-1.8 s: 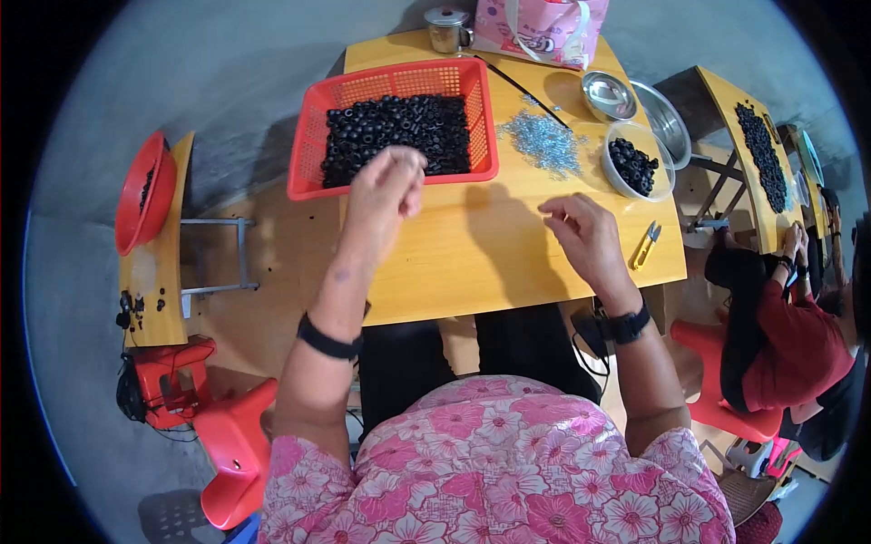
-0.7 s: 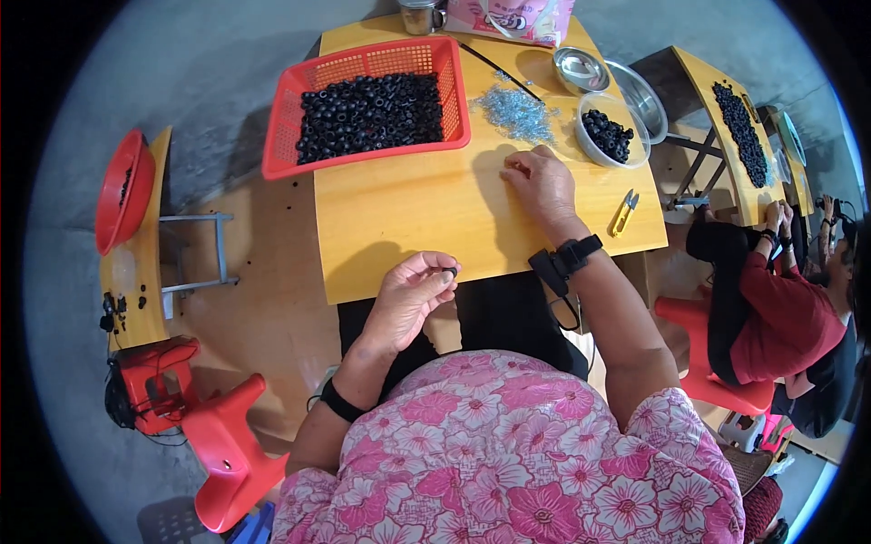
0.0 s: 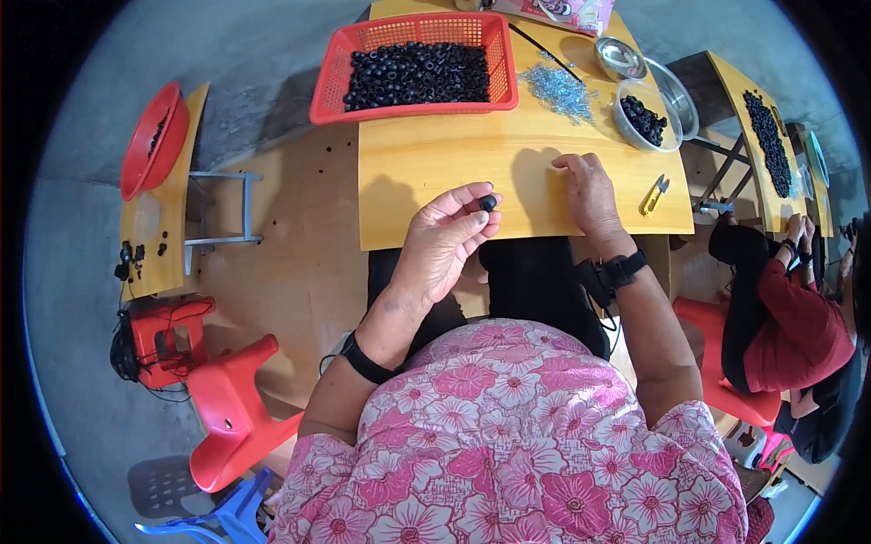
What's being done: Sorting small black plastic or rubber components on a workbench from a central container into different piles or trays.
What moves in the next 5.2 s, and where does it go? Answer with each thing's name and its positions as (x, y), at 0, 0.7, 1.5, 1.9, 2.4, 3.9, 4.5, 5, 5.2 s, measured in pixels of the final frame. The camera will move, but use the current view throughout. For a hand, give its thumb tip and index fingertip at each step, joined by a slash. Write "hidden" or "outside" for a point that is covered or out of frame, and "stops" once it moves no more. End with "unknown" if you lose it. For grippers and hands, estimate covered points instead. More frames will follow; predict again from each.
black plastic ring: (487, 203) (494, 220) (486, 222) (486, 229) (468, 204) (467, 218) (467, 224) (474, 220) (475, 213)
left hand: (479, 215)/(485, 189) (480, 226)/(482, 211) (482, 231)/(481, 216) (484, 240)/(480, 221) (470, 218)/(470, 198) (468, 232)/(467, 210) (470, 238)/(468, 215) (474, 232)/(473, 211) (475, 227)/(475, 204)
right hand: (569, 173)/(558, 165) (531, 221)/(522, 209) (491, 230)/(487, 209) (486, 222)/(481, 204) (481, 90)/(470, 82) (474, 106)/(467, 106) (470, 108)/(468, 105) (473, 105)/(474, 98) (473, 105)/(472, 96)

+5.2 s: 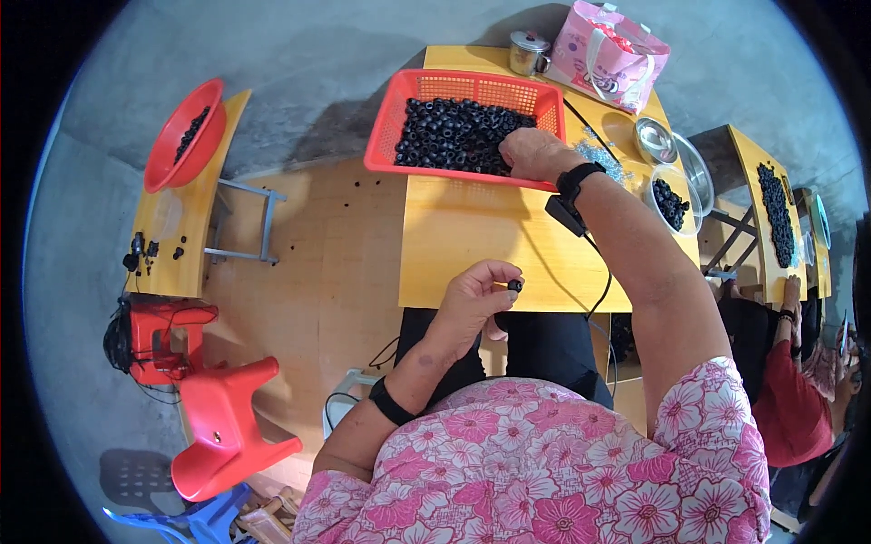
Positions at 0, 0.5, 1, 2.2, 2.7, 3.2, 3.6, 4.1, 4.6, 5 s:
black plastic ring: (514, 286) (498, 219) (522, 247) (519, 278) (529, 291) (529, 306) (529, 307) stops
small black plastic plug: hidden (517, 157) (529, 250) (533, 285) (558, 287) (551, 303) (546, 306) (542, 311) (540, 311) (535, 308)
left hand: (513, 298)/(515, 277) (494, 224)/(496, 211) (516, 246)/(523, 232) (519, 280)/(521, 256) (526, 302)/(532, 271) (523, 315)/(523, 291) (523, 316)/(524, 294) (524, 317)/(524, 298) (522, 316)/(522, 299) (516, 315)/(515, 299)
right hand: (517, 173)/(517, 163) (524, 170)/(527, 161) (525, 260)/(530, 251) (536, 292)/(534, 278) (559, 295)/(558, 282) (555, 311)/(552, 295) (551, 314)/(548, 300) (547, 317)/(547, 306) (543, 316)/(541, 306) (536, 314)/(536, 305)

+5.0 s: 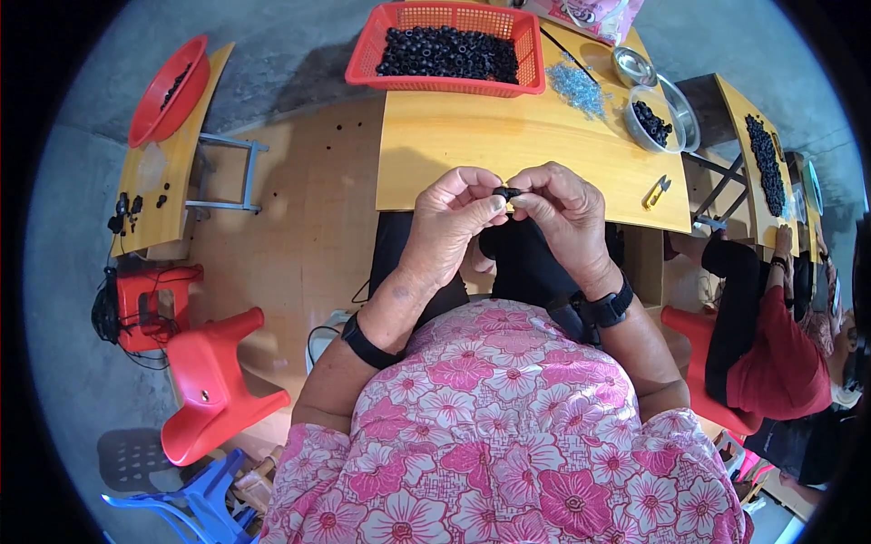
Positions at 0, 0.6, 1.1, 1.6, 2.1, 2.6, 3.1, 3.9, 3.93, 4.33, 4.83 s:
right hand: (516, 199)/(515, 188) (519, 193)/(512, 185) (527, 187)/(508, 193) (533, 184)/(508, 202) (526, 174)/(503, 201) (522, 175)/(505, 199) (520, 174)/(504, 201) stops

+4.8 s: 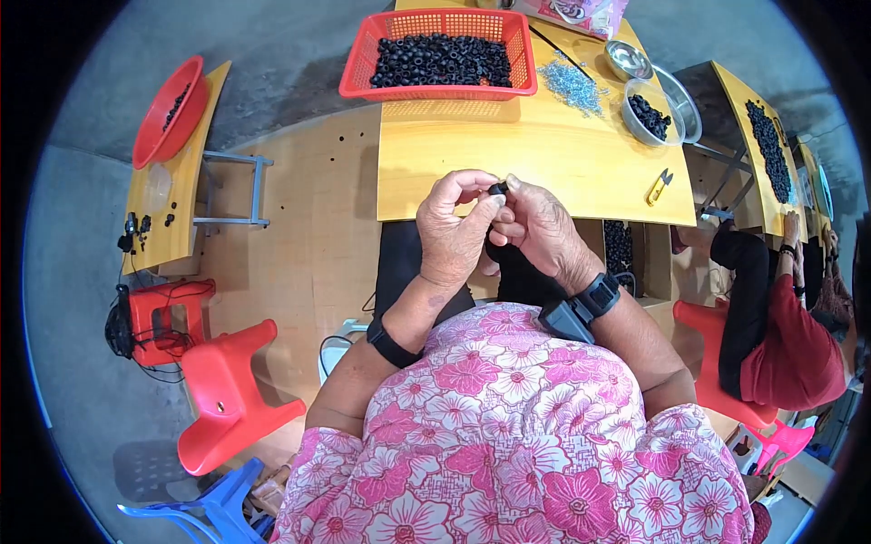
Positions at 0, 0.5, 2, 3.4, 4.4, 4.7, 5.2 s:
left hand: (492, 200)/(488, 182) (509, 198)/(515, 181) (501, 199)/(502, 178) (500, 195)/(498, 183) (501, 198)/(500, 185) (500, 201)/(499, 181) (522, 208)/(514, 173)
right hand: (512, 174)/(500, 200) (511, 196)/(494, 200) (523, 170)/(503, 195) (520, 169)/(501, 175) (519, 176)/(502, 196) (521, 178)/(500, 197) (510, 206)/(504, 189)

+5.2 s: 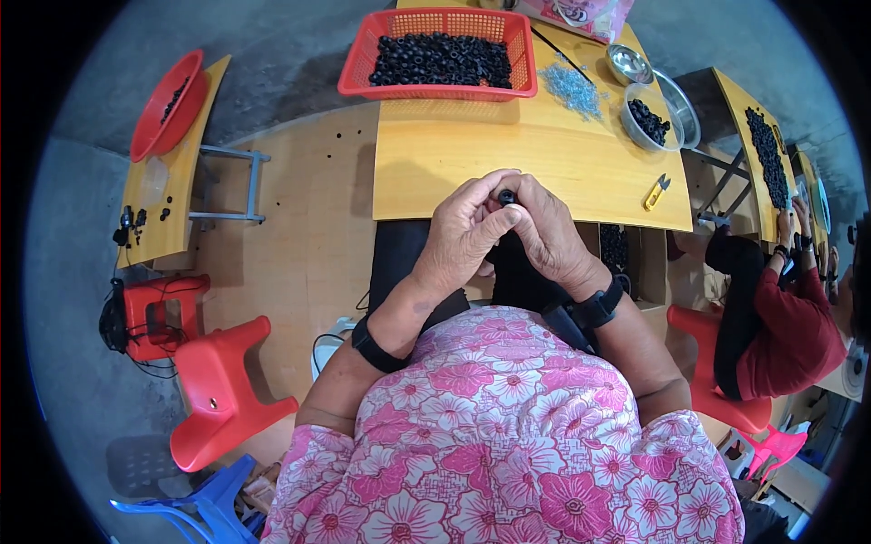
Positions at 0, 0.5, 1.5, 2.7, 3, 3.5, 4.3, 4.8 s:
left hand: (519, 211)/(511, 175) (514, 208)/(507, 177) (496, 205)/(496, 183) stops
right hand: (506, 209)/(501, 191) (501, 208)/(495, 190) (517, 177)/(493, 202) (511, 175)/(497, 176) (509, 182)/(501, 177) (509, 181)/(499, 175) (513, 182)/(499, 173) (515, 180)/(499, 184)

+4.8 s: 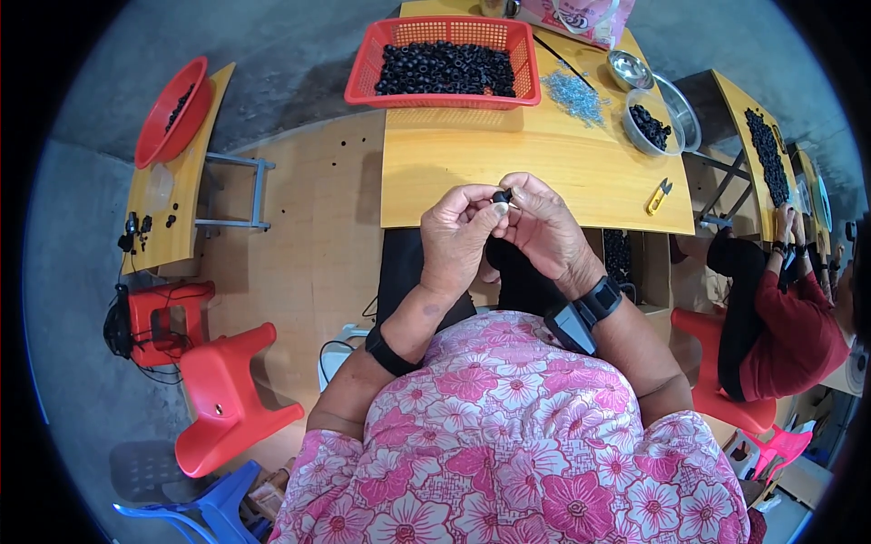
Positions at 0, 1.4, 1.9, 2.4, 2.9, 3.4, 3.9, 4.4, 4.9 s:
black plastic ring: (501, 197) (506, 204) (510, 199) (667, 116) hidden hidden hidden hidden hidden
black plastic ring: hidden hidden hidden hidden hidden hidden hidden (475, 76) (504, 158)
left hand: (501, 208)/(499, 195) (522, 220)/(514, 183) (518, 211)/(512, 176) (495, 220)/(505, 195) (490, 208)/(500, 184) (478, 211)/(488, 187) (490, 208)/(501, 185) (486, 193)/(494, 170) (492, 164)/(504, 157)
right hand: (522, 187)/(506, 190) (512, 216)/(502, 203) (517, 205)/(504, 197) (654, 117)/(659, 113) (553, 84)/(548, 72) (473, 93)/(454, 86) (481, 88)/(462, 87) (484, 88)/(467, 69) (507, 170)/(498, 134)

